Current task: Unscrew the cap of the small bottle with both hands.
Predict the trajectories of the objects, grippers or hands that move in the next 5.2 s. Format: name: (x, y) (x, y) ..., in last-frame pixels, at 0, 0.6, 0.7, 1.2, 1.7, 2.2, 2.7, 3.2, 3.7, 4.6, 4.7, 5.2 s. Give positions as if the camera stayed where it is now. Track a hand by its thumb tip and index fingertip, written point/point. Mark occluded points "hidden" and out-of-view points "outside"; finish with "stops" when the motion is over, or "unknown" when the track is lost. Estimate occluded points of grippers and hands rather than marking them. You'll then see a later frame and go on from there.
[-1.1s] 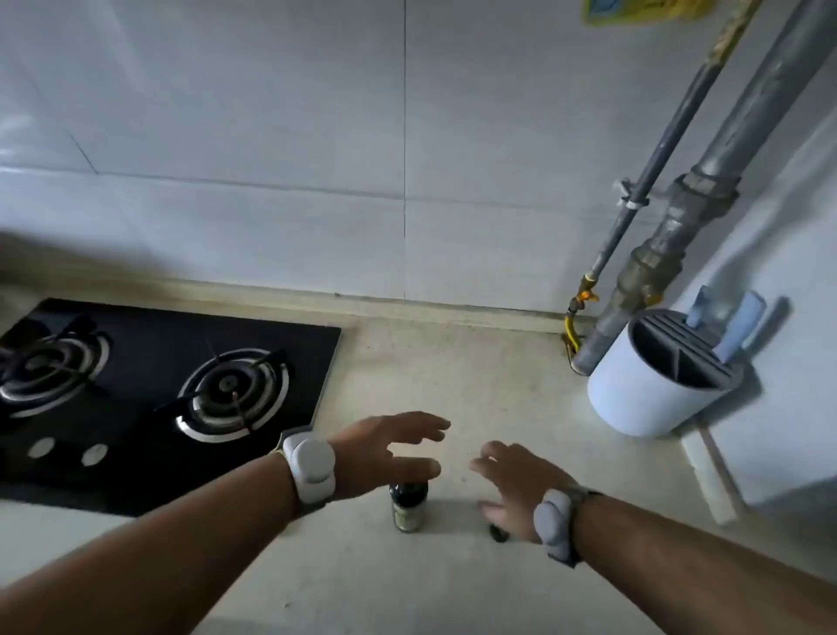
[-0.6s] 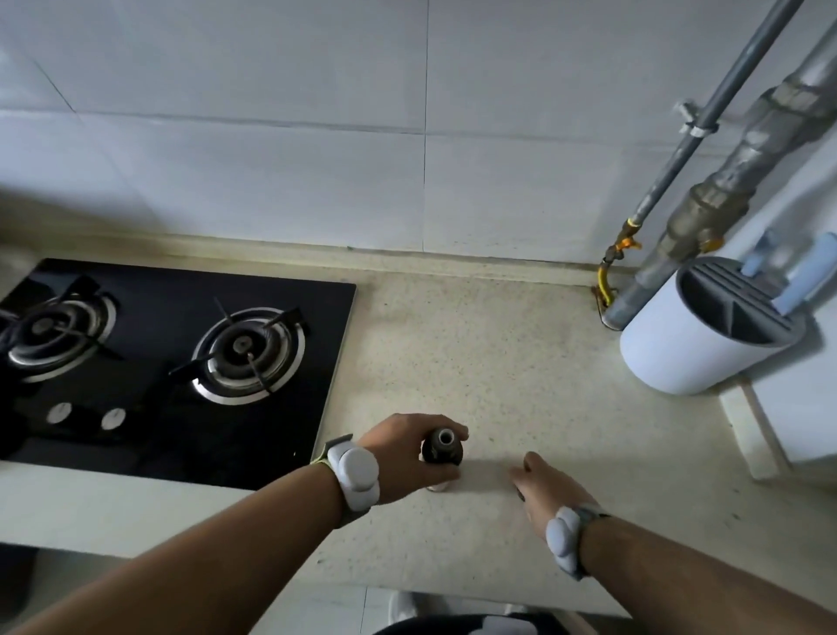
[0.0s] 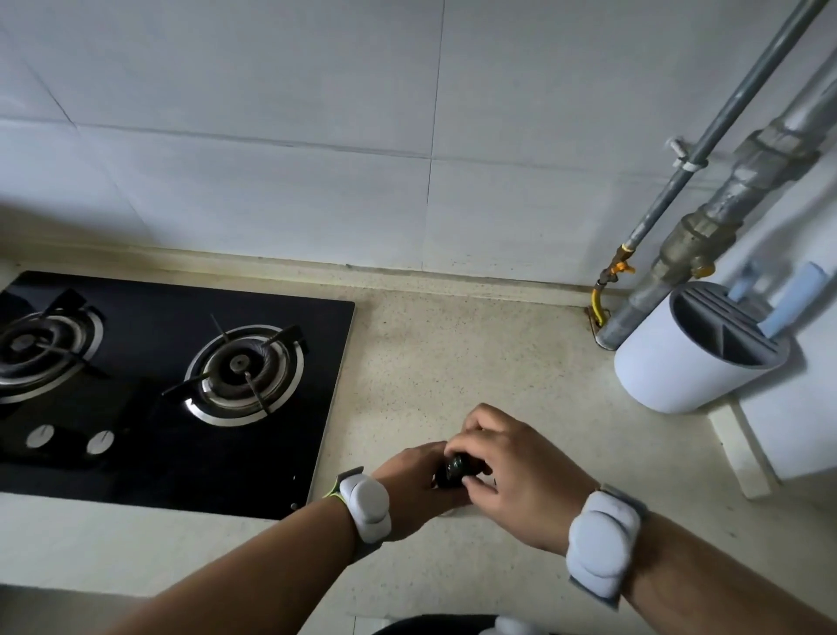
left hand: (477, 489)/(489, 469) (467, 488)/(467, 472) (470, 489)/(467, 472) (478, 485)/(475, 465) (475, 488)/(468, 479) (480, 488)/(469, 473) (477, 487)/(473, 472) stops
right hand: (463, 472)/(443, 452) (431, 456)/(456, 448) (438, 477)/(450, 447) (466, 487)/(447, 442) (471, 475)/(450, 448) (448, 493)/(443, 422) (451, 482)/(452, 448) (448, 466)/(463, 452) (439, 463)/(472, 452) (441, 465)/(476, 457) (437, 464)/(480, 457) (442, 470)/(478, 456)

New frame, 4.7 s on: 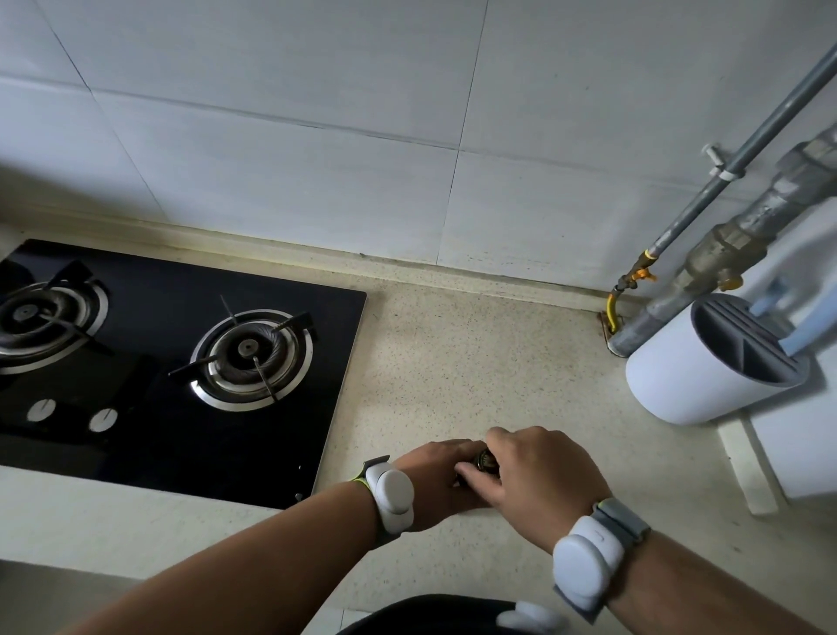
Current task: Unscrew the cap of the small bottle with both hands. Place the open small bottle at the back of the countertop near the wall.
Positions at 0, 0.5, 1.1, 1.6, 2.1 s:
small dark glass bottle: (466, 475) (470, 470) (487, 421) (513, 265) (508, 258)
black bottle cap: (487, 461) (488, 462) (508, 398) (531, 228) (517, 223)
left hand: (495, 492)/(494, 469) (495, 490)/(493, 470) (495, 443)/(488, 409) (519, 272)/(512, 256) (518, 261)/(507, 245)
right hand: (455, 465)/(499, 461) (460, 471)/(496, 459) (487, 412)/(500, 398) (516, 239)/(539, 237) (509, 230)/(516, 228)

